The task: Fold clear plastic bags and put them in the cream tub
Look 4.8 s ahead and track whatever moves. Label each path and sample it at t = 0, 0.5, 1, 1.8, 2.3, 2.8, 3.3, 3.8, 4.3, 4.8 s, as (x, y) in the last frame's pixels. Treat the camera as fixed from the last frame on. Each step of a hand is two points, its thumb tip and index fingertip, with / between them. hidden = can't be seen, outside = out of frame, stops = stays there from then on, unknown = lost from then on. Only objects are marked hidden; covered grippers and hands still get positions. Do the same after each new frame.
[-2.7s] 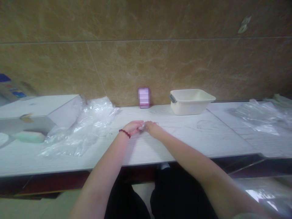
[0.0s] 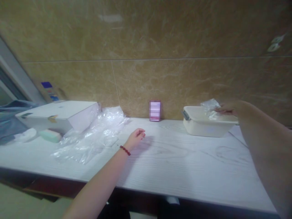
clear plastic bag: hidden hidden hidden (86, 143) (85, 143) (95, 134) (108, 121) (131, 138) (141, 139) (159, 141)
left hand: (144, 133)/(144, 132) (145, 135)/(146, 135) (143, 137)/(145, 137) (88, 141)/(83, 141) (85, 137)/(83, 141) unknown

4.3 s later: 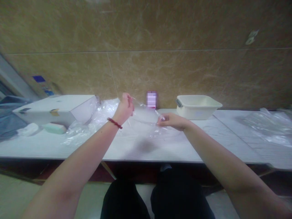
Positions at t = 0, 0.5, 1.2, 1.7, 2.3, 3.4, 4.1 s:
clear plastic bag: (144, 120) (158, 120) (158, 120) (151, 103) (150, 122) (146, 125) (145, 123)
left hand: (133, 99)/(132, 98) (145, 106)/(143, 100) (146, 104)/(145, 103) (142, 95)/(141, 94) (143, 127)/(144, 125) (156, 135)/(156, 127) (159, 137)/(158, 129)
right hand: (158, 125)/(159, 124) (161, 101)/(162, 103) (161, 105)/(162, 104) (159, 96)/(159, 95) (161, 128)/(157, 123) (154, 124)/(151, 123) (153, 120)/(152, 116)

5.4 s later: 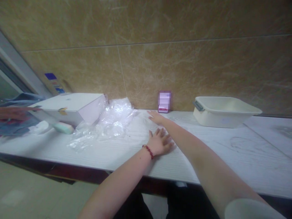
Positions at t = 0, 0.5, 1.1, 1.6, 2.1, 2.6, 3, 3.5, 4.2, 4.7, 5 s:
clear plastic bag: (151, 129) (163, 133) (168, 132) (169, 131) (170, 131) (169, 133) (168, 133) (167, 132) (156, 126) (151, 128) (152, 129)
left hand: (172, 142)/(171, 134) (161, 136)/(161, 131) (178, 155)/(179, 144) (176, 139)/(177, 134) (176, 127)/(173, 126) (169, 130)/(169, 129) (169, 131)/(170, 128) (170, 133)/(169, 128) (146, 121)/(144, 122) (139, 120)/(140, 121) (150, 128)/(142, 126)
right hand: (149, 118)/(148, 113) (179, 148)/(174, 145) (182, 127)/(182, 129) (181, 130)/(180, 128) (176, 131)/(174, 127) (180, 130)/(176, 129) (178, 136)/(175, 132) (177, 140)/(174, 131) (161, 122)/(159, 119) (147, 120)/(145, 120) (147, 118)/(146, 119)

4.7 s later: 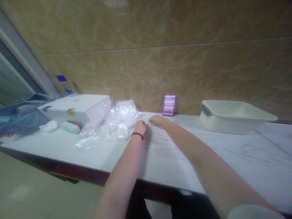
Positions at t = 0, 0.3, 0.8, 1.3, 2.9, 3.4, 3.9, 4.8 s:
clear plastic bag: (156, 131) (157, 132) (160, 132) (160, 131) (164, 133) (167, 135) (169, 137) (171, 145)
left hand: (144, 123)/(145, 124) (154, 131)/(147, 128) (159, 134)/(155, 129) (155, 130)/(155, 127) (156, 130)/(156, 125) (156, 128)/(157, 124) (155, 143)/(156, 136) (164, 161)/(166, 156)
right hand: (151, 123)/(149, 123) (151, 121)/(151, 121) (164, 126)/(161, 124) (166, 128)/(163, 129) (178, 142)/(174, 139) unknown

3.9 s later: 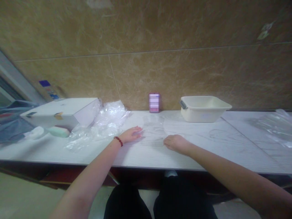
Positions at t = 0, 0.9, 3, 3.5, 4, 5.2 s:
clear plastic bag: (153, 130) (153, 136) (154, 131) (152, 130) (153, 131) (154, 133)
left hand: (141, 136)/(143, 130) (147, 149)/(150, 145) (147, 129)/(144, 125) (144, 132)/(142, 126) (144, 132)/(144, 126) (149, 130)/(152, 127)

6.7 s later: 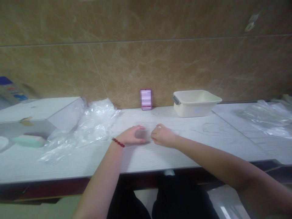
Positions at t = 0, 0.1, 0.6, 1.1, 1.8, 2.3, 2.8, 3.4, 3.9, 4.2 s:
clear plastic bag: (147, 134) (148, 133) (144, 120) (144, 128) (145, 128) (147, 128) (147, 126) (145, 122) stops
left hand: (144, 139)/(146, 128) (144, 142)/(149, 131) (136, 121)/(140, 119) (138, 124)/(142, 121) (137, 126)/(139, 121) (135, 122)/(137, 124) (139, 128)/(141, 123) (138, 126)/(138, 119) (138, 127)/(138, 119) (140, 128)/(140, 119)
right hand: (154, 139)/(154, 139) (153, 137)/(152, 137) (157, 113)/(150, 116) (150, 125)/(149, 124) (153, 124)/(150, 122) (157, 124)/(155, 125) (153, 122)/(154, 117) (152, 119)/(150, 121) (151, 125)/(150, 126) (151, 124)/(151, 125)

